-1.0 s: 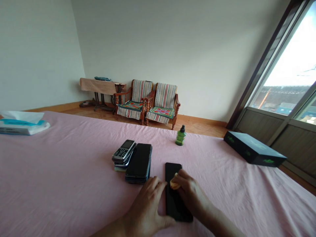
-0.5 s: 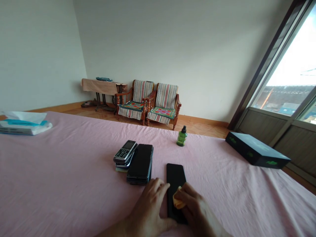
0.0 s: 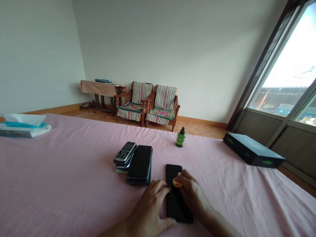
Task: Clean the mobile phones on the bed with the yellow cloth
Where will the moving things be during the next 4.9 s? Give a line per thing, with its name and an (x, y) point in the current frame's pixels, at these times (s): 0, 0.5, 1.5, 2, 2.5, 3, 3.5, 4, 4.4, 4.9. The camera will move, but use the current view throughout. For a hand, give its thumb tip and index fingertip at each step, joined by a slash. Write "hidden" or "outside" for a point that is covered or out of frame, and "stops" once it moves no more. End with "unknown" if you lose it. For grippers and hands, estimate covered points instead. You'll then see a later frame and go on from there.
yellow cloth: (177, 182) (174, 170) (169, 166) (167, 165) (168, 165) (181, 165) (186, 183) (188, 183) (179, 175) (182, 182)
left hand: (174, 229)/(175, 194) (175, 229)/(176, 194) (177, 228)/(176, 193) (177, 228)/(177, 194) (179, 228)/(177, 196) (176, 226)/(177, 193) (173, 221)/(177, 192) (175, 220)/(176, 191) (168, 218)/(175, 192) (169, 218)/(174, 192)
right hand: (182, 184)/(175, 187) (177, 170)/(172, 174) (174, 166)/(169, 171) (172, 165)/(168, 169) (172, 165)/(168, 170) (185, 167)/(180, 170) (190, 185)/(186, 189) (189, 184)/(185, 191) (183, 178)/(177, 180) (188, 186)/(180, 188)

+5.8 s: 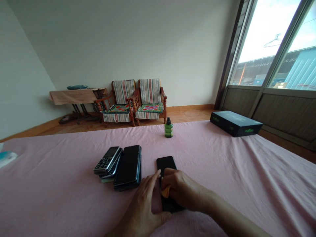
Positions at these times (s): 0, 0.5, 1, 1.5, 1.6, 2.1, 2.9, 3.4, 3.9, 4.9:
yellow cloth: (165, 192) (162, 193) (166, 194) (167, 196) (178, 192) (179, 195) (176, 201) (179, 201) (177, 195) (172, 179)
left hand: (163, 211)/(162, 171) (162, 212)/(162, 172) (164, 214)/(163, 173) (164, 215)/(163, 175) (162, 216)/(163, 175) (159, 217)/(164, 176) (156, 217)/(165, 176) (153, 217)/(165, 177) (161, 216)/(165, 183) (164, 219)/(167, 190)
right hand: (175, 190)/(166, 197) (172, 192)/(162, 199) (178, 194)/(168, 200) (177, 197)/(168, 204) (184, 194)/(175, 200) (184, 199)/(176, 206) (183, 204)/(175, 212) (183, 205)/(176, 214) (183, 197)/(176, 204) (174, 178)/(170, 184)

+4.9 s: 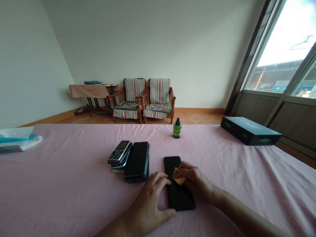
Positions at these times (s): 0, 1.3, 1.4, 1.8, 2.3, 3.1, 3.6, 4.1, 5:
yellow cloth: (178, 178) (169, 175) (169, 182) (176, 205) (174, 157) (166, 156) (171, 155) (182, 154) (183, 166)
left hand: (169, 214)/(173, 187) (170, 212)/(169, 181) (169, 211)/(168, 174) (173, 213)/(169, 174) (179, 223)/(175, 183) (182, 218)/(178, 185) (184, 218)/(178, 185) (182, 218)/(176, 185) (180, 216)/(175, 185)
right hand: (181, 177)/(176, 182) (172, 174)/(165, 179) (173, 181)/(166, 186) (176, 206)/(170, 213) (175, 158)/(171, 162) (167, 156)/(165, 161) (172, 154)/(172, 160) (181, 153)/(182, 160) (187, 167)/(186, 172)

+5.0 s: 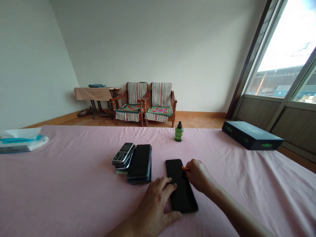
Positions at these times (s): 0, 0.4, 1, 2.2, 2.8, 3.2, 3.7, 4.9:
yellow cloth: (186, 169) (193, 192) (166, 159) (173, 212) (178, 218) (188, 218) (197, 208) (194, 181)
left hand: (183, 219)/(178, 187) (183, 218)/(178, 187) (177, 219)/(177, 196) (172, 220)/(174, 183) (178, 233)/(175, 184) (180, 227)/(175, 185) (178, 216)/(176, 183) (174, 214)/(175, 183)
right hand: (190, 170)/(188, 175) (200, 189)/(195, 193) (169, 160)/(165, 165) (175, 214)/(167, 221) (178, 217)/(171, 227) (191, 218)/(187, 233) (201, 212)/(195, 223) (196, 184)/(191, 185)

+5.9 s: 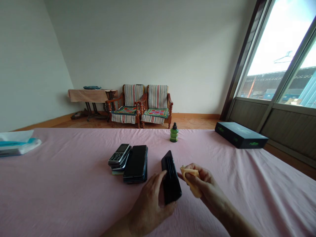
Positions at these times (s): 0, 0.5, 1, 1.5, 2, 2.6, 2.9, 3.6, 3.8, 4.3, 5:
black smartphone: (171, 177) (166, 177) (160, 173) (161, 175) (160, 175) (160, 175) (165, 180) (167, 184) stops
yellow cloth: (191, 179) (185, 189) (183, 184) (172, 152) (167, 158) (170, 155) (170, 158) (167, 161) (165, 163) (164, 163) (164, 159)
left hand: (172, 203)/(172, 174) (167, 198)/(168, 172) (161, 183)/(159, 167) (159, 184)/(157, 168) unknown
right hand: (188, 174)/(186, 174) (181, 185)/(181, 184) (177, 177)/(179, 184) (168, 153)/(168, 156) (165, 157)/(164, 160) (167, 155)/(166, 158) (169, 158)/(167, 160) (169, 162)/(165, 163) (169, 165)/(163, 166) (168, 165)/(162, 166) (165, 161)/(162, 164)

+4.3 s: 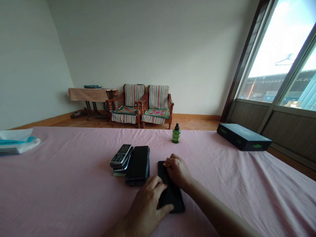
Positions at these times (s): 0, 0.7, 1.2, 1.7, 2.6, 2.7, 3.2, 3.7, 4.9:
yellow cloth: (167, 165) (166, 160) (166, 160) (161, 161) (163, 164) (162, 163) (161, 165) (162, 165) (170, 170)
right hand: (171, 166)/(165, 168) (167, 162)/(164, 165) (165, 161)/(163, 163) (163, 161)/(159, 163) (164, 165)/(162, 170) (163, 163)/(160, 167) (163, 166)/(160, 170) (165, 166)/(161, 170) (173, 173)/(170, 176)

